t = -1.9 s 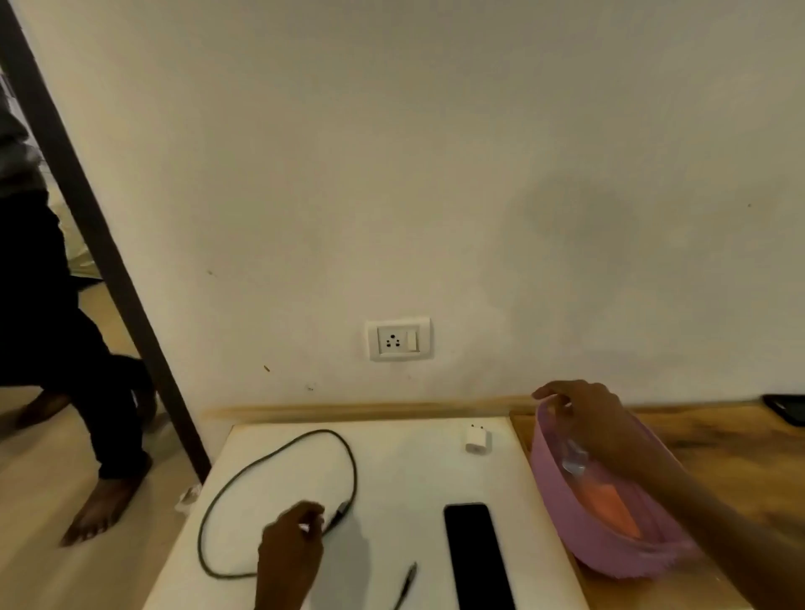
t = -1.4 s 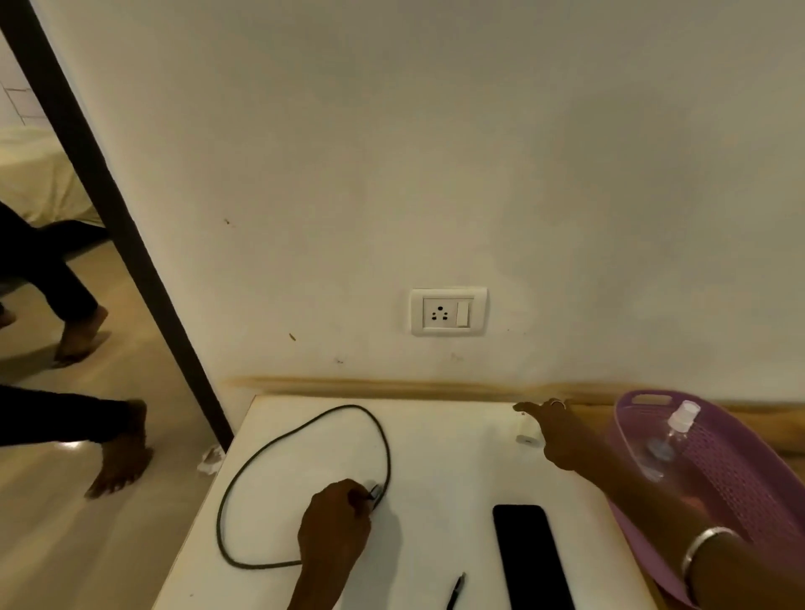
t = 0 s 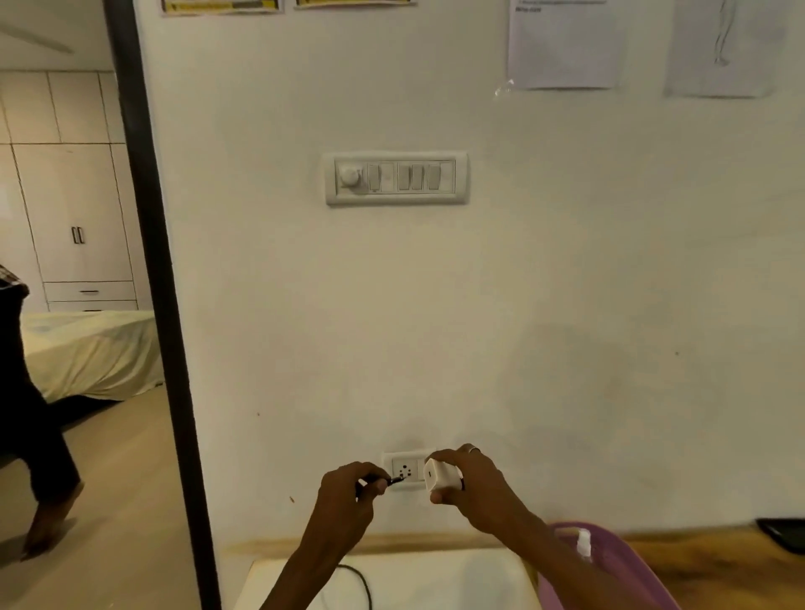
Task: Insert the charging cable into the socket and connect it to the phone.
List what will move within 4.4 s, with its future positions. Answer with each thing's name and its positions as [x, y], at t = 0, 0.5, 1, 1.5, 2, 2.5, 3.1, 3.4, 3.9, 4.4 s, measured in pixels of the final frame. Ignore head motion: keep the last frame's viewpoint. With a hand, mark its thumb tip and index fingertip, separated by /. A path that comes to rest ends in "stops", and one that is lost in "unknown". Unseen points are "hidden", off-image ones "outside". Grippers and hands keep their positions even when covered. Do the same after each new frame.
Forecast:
black charging cable: [362, 579] [362, 590] [366, 599] [365, 604] [352, 584] outside outside stops
white charger adapter: [441, 475] [445, 488] [452, 494] [456, 483] [448, 499] [424, 510] [405, 484] [408, 483] stops
left hand: [379, 483]/[390, 485] [405, 491]/[410, 489] [412, 483]/[419, 480] [416, 477]/[427, 475] [432, 478]/[426, 505] [418, 511]/[416, 529] [407, 489]/[401, 500] [409, 487]/[404, 498] [408, 480]/[407, 492] [409, 479]/[408, 491]
right hand: [429, 495]/[429, 457] [436, 507]/[428, 465] [436, 510]/[433, 466] [444, 494]/[440, 460] [447, 513]/[432, 483] [476, 540]/[466, 503] [486, 607]/[473, 583] outside/[473, 593] outside/[474, 605] outside/[474, 603]

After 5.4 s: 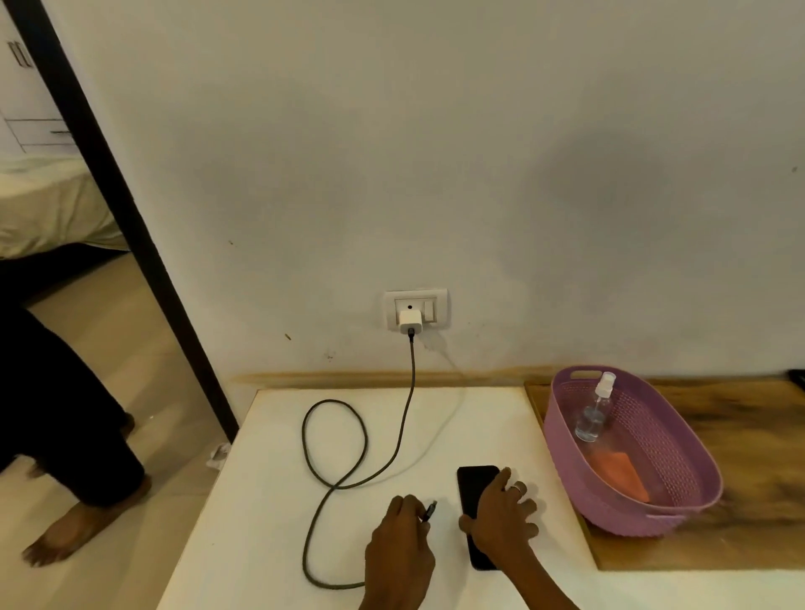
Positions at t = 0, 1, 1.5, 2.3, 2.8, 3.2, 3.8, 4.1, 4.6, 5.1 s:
black charging cable: [336, 485] [335, 431] [332, 442] [343, 442] [339, 446] [341, 455] [343, 447] [345, 451] [383, 486] [380, 478]
black smartphone: [479, 509] [501, 459] [501, 439] [518, 442] [514, 437] [512, 427] [508, 418] [517, 414] [569, 386] [539, 440]
left hand: [424, 515]/[426, 510] [444, 484]/[443, 476] [460, 483]/[456, 463] [478, 500]/[478, 471] [482, 498]/[481, 480] [476, 504]/[484, 504] [478, 499]/[478, 508] [480, 492]/[482, 507] [456, 573]/[459, 608] [365, 523]/[379, 526]
right hand: [459, 516]/[514, 472] [540, 410]/[479, 418] [540, 405]/[478, 397] [553, 412]/[490, 400] [553, 408]/[487, 396] [550, 385]/[480, 379] [546, 381]/[476, 376] [555, 372]/[477, 363] [599, 341]/[522, 349] [554, 413]/[515, 422]

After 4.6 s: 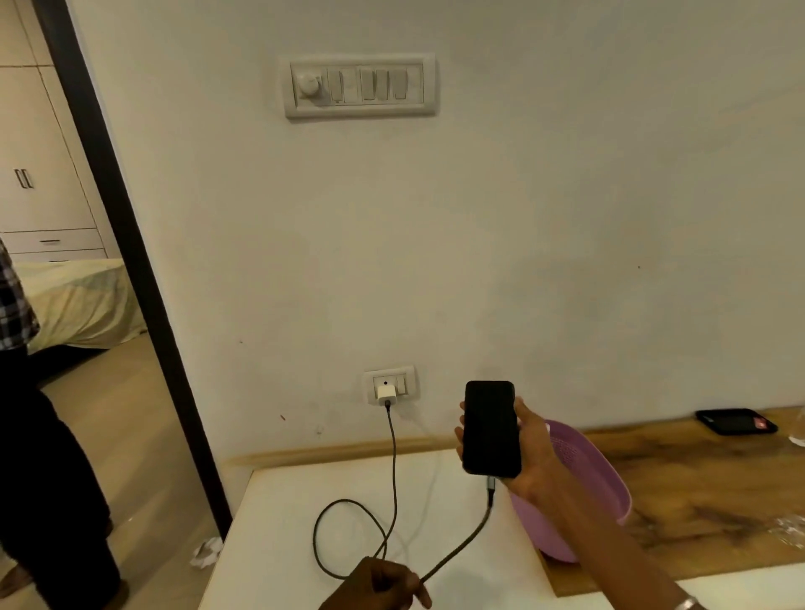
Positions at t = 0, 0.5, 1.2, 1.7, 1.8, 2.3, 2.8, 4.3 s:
black charging cable: [371, 518] [368, 532] [376, 541] [378, 538] [378, 536] [388, 514] stops
black smartphone: [491, 428] [489, 479] [442, 534] [441, 536] [442, 536] [446, 547] stops
left hand: [427, 575]/[431, 603] [358, 574]/[370, 574] [357, 591]/[373, 589] [369, 569]/[379, 567] [374, 564]/[384, 560] [380, 511]/[382, 488] [374, 485]/[373, 463] [378, 520]/[372, 498]
right hand: [512, 396]/[464, 406] [501, 457]/[473, 469] [423, 532]/[455, 522] [427, 548]/[465, 527] [426, 548]/[464, 527] [442, 500]/[451, 475] [417, 441]/[409, 404] [485, 514]/[476, 492]

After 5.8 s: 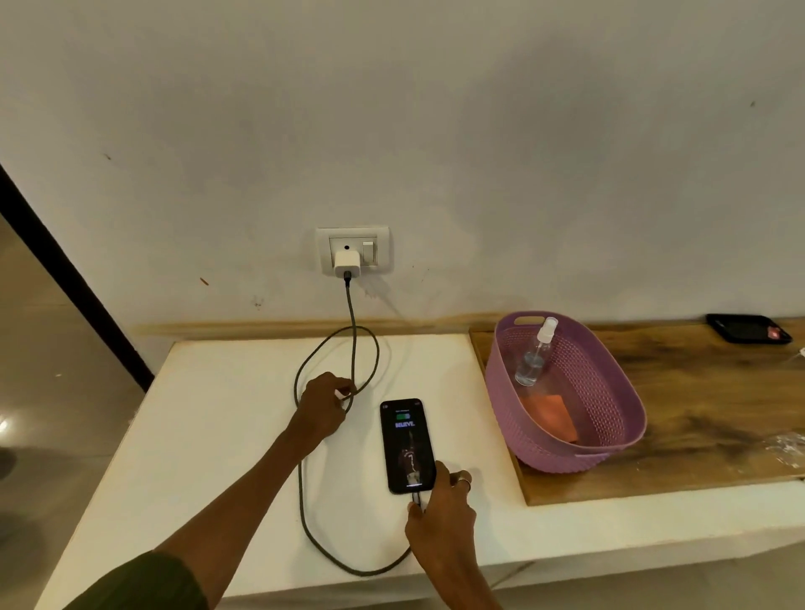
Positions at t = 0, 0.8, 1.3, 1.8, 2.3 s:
black charging cable: [352, 395] [301, 432] [328, 438] [339, 409] [337, 415]
black smartphone: [407, 444] [396, 378] [394, 371] stops
left hand: [338, 401]/[350, 391] [345, 351]/[363, 347] [312, 474]/[325, 446] [302, 424]/[327, 397] [292, 438]/[324, 398]
right hand: [408, 503]/[432, 463] [395, 422]/[412, 401] [393, 433]/[420, 399] [391, 444]/[404, 420] [397, 443]/[409, 423]

